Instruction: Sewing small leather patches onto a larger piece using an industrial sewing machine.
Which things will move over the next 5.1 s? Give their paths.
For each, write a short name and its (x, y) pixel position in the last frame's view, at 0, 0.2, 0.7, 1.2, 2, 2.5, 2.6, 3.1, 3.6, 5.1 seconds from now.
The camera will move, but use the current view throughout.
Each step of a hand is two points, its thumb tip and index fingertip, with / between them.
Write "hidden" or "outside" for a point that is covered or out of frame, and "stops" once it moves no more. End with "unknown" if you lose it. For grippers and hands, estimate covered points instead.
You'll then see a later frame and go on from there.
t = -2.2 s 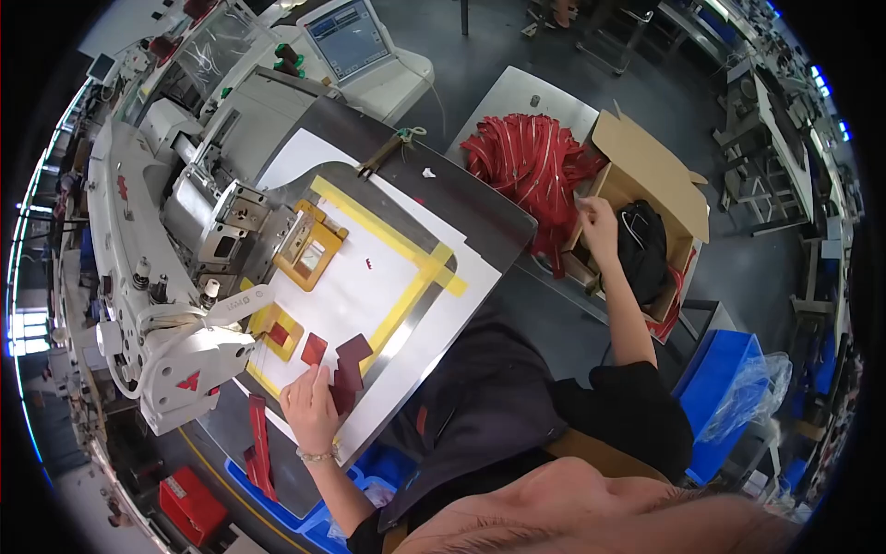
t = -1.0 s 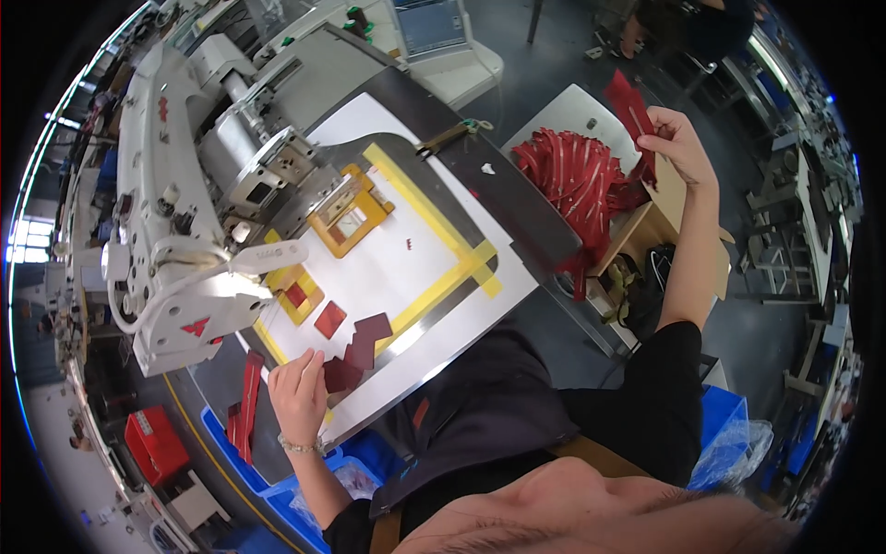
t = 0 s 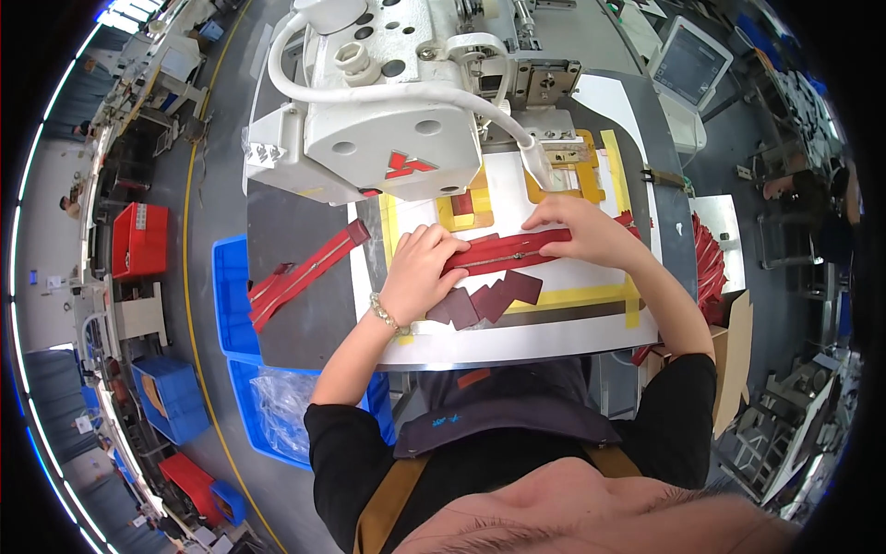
red zipper: (533, 245) (539, 246) (548, 240) (543, 192) (539, 192) (574, 181) (576, 179) (550, 194) hidden (618, 174)
left hand: (461, 271)/(465, 249) (462, 273)/(460, 262) (477, 256)/(472, 248) (491, 262)/(492, 240) (517, 275)/(503, 218) (510, 285)/(508, 236) (507, 291)/(511, 253) (498, 286)/(495, 248) (499, 294)/(493, 252) (498, 294)/(497, 254)
right hand: (546, 255)/(529, 231) (552, 260)/(536, 236) (536, 246)/(540, 238) (548, 182)/(556, 192) (561, 172)/(573, 173) (500, 168)/(486, 155) (503, 168)/(487, 153) (538, 218)/(514, 204) (544, 220)/(528, 205) (544, 225)/(520, 204)

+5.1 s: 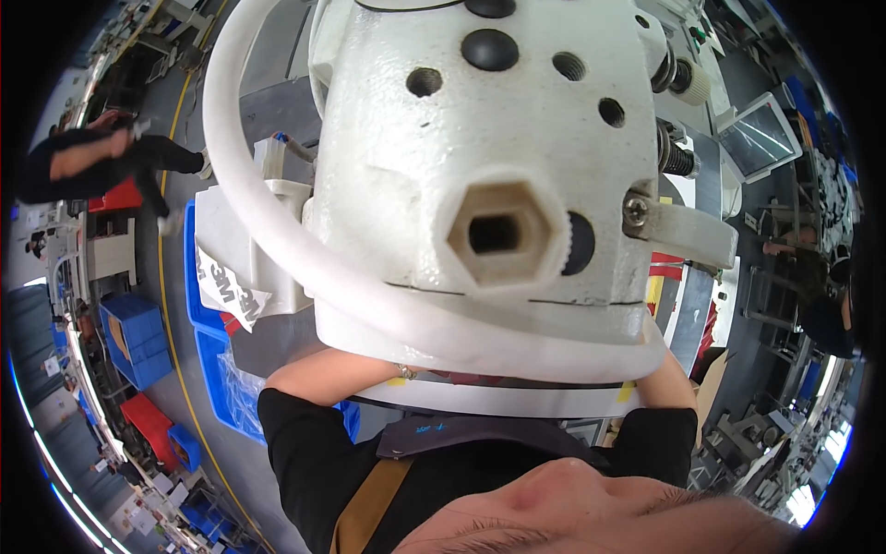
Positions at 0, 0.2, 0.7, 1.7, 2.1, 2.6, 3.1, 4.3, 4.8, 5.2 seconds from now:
red zipper: (666, 258) (662, 261) hidden hidden (660, 265) (666, 264) hidden hidden (538, 270) (543, 261)
left hand: (502, 344)/(512, 305) (498, 337)/(507, 303) (499, 346)/(509, 312) (503, 346)/(515, 307) (505, 344)/(519, 304) (499, 329)/(515, 303) (499, 339)/(514, 300) (501, 340)/(516, 300) (483, 298)/(483, 273) (474, 282)/(477, 262)
right hand: (569, 281)/(550, 256) (569, 289)/(550, 260) (573, 281)/(552, 257) (572, 277)/(553, 251) (567, 282)/(552, 255) (547, 273)/(532, 250) (556, 272)/(534, 255) (559, 280)/(539, 261) (534, 285)/(523, 271) (532, 283)/(517, 266)

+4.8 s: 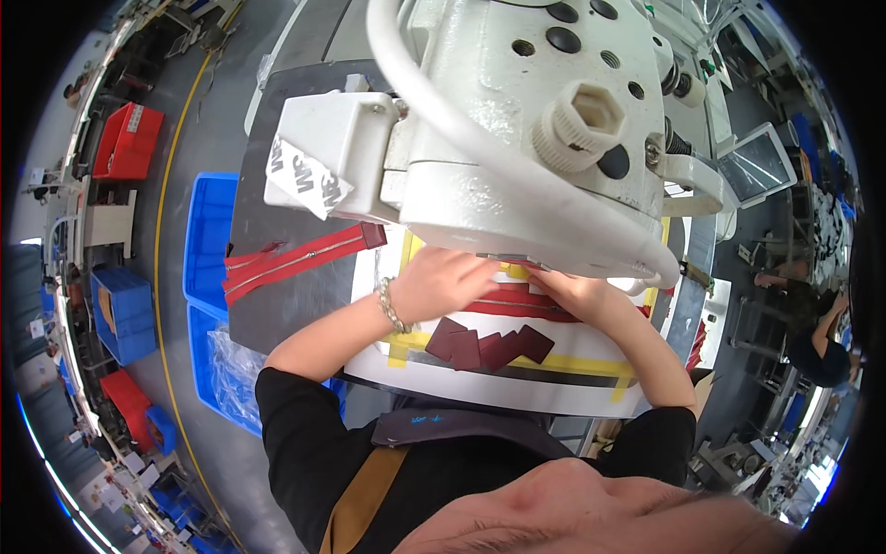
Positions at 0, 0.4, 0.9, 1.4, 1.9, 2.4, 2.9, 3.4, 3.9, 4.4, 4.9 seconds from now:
red zipper: (543, 267) (548, 258) (551, 252) (555, 248) (560, 259) (565, 250) (599, 255) (596, 255) (592, 252) (599, 255) (606, 254)
left hand: (489, 289)/(492, 264) (482, 273)/(487, 252) (483, 270)/(494, 249) (479, 269)/(488, 245) (480, 266)/(493, 242) (472, 261)/(498, 244) (477, 264)/(507, 244) (478, 260)/(500, 237) (476, 257)/(485, 223) (472, 255)/(490, 228) (469, 250)/(492, 225)
right hand: (537, 282)/(529, 266) (536, 279)/(525, 260) (538, 279)/(528, 258) (539, 278)/(528, 258) (537, 277)/(527, 258) (538, 277)/(530, 256) (530, 280)/(522, 258) (507, 270)/(511, 239) (515, 263)/(513, 237) stops

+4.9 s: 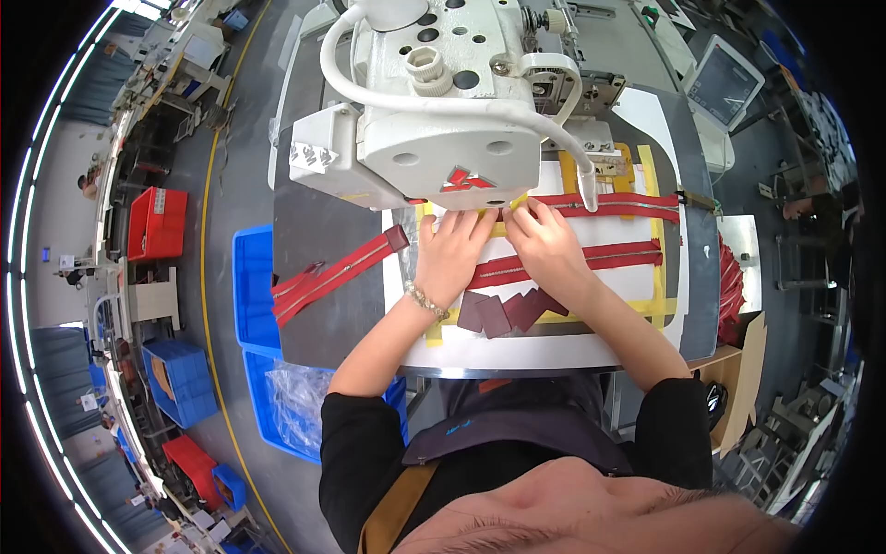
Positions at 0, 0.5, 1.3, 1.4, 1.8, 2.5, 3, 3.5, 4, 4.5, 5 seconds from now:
left hand: (477, 235)/(490, 208) (481, 235)/(490, 208) (473, 234)/(457, 206) (476, 232)/(463, 215) (470, 227)/(465, 198) (477, 240)/(457, 202) (487, 253)/(470, 207) (491, 251)/(468, 207) (491, 253)/(469, 210) (492, 251)/(473, 211) (494, 253)/(486, 214)
right hand: (521, 235)/(510, 211) (520, 235)/(513, 215) (526, 237)/(519, 223) (525, 236)/(519, 222) (524, 238)/(521, 223) (525, 244)/(524, 230) (534, 236)/(533, 221) (535, 192)/(542, 169) (534, 221)/(550, 205) (535, 217)/(551, 223) (520, 216)/(531, 219)

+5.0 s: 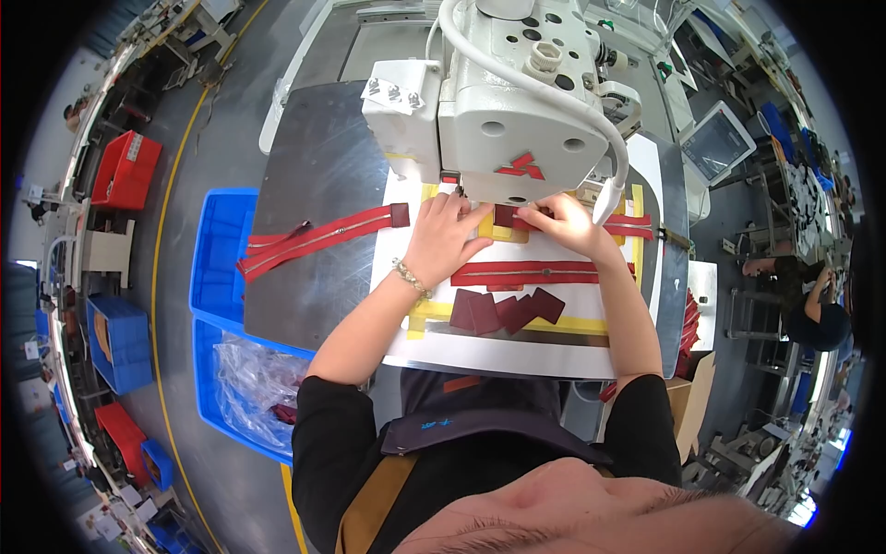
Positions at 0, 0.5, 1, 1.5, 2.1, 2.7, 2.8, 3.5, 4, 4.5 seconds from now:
red zipper: (598, 224) (601, 251) (606, 257) (506, 272) (430, 281) (437, 317) (437, 317) (424, 307) (401, 298) (412, 268)
maroon leather patch: (505, 215) (520, 240) (518, 247) (491, 243) (457, 231) (447, 262) (450, 264) (439, 246) (422, 238) (427, 234)
left hand: (489, 244)/(489, 207) (488, 243)/(488, 205) (494, 252)/(515, 225) (479, 248)/(503, 212) (460, 222)/(470, 216) (444, 247)/(460, 256) (454, 252)/(464, 258) (449, 237)/(447, 229) (424, 234)/(425, 224) (488, 303)/(497, 284)
right hand: (520, 214)/(527, 220) (514, 245)/(518, 249) (542, 260)/(545, 266) (512, 305)/(501, 291) (419, 351)/(398, 323) (439, 402)/(416, 346) (439, 404)/(414, 346) (481, 428)/(437, 391) (692, 379)/(679, 337) (601, 343)/(611, 319)

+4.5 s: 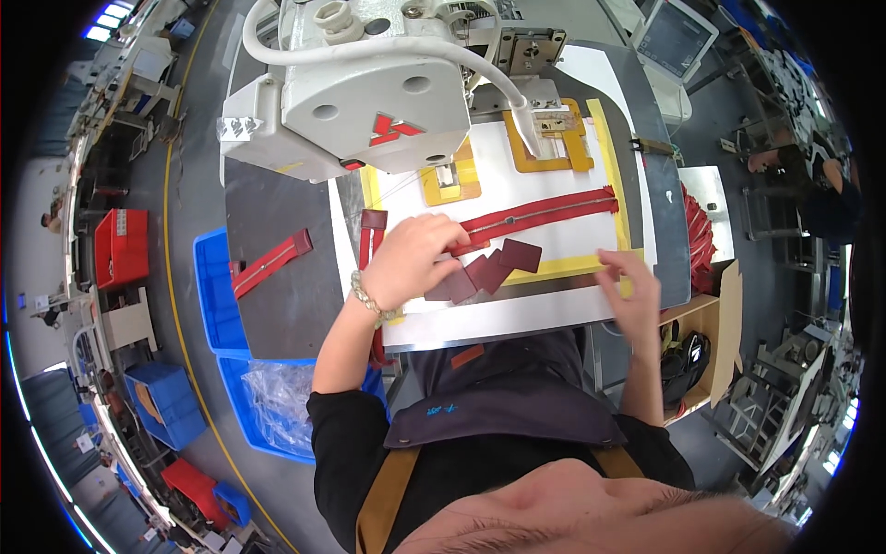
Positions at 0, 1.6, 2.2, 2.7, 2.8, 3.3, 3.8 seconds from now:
red zipper: (370, 256) (318, 287) (302, 271) stops
red zipper: (518, 219) (573, 209) stops
maroon leather patch: (522, 255) (542, 266) (494, 238) (493, 219) (491, 218) (481, 208) (484, 211)
left hand: (458, 268)/(460, 247) (363, 307)/(354, 285) (474, 242)/(491, 226) (488, 236)/(489, 225) (487, 228)/(486, 223) (479, 219)/(469, 223) (480, 216)/(470, 222)
right hand: (596, 280)/(600, 252) (547, 269)/(551, 264) (518, 230)/(507, 216) (498, 207)/(504, 213) (497, 209)/(502, 214) (487, 219)/(485, 211) (486, 222)/(487, 218)

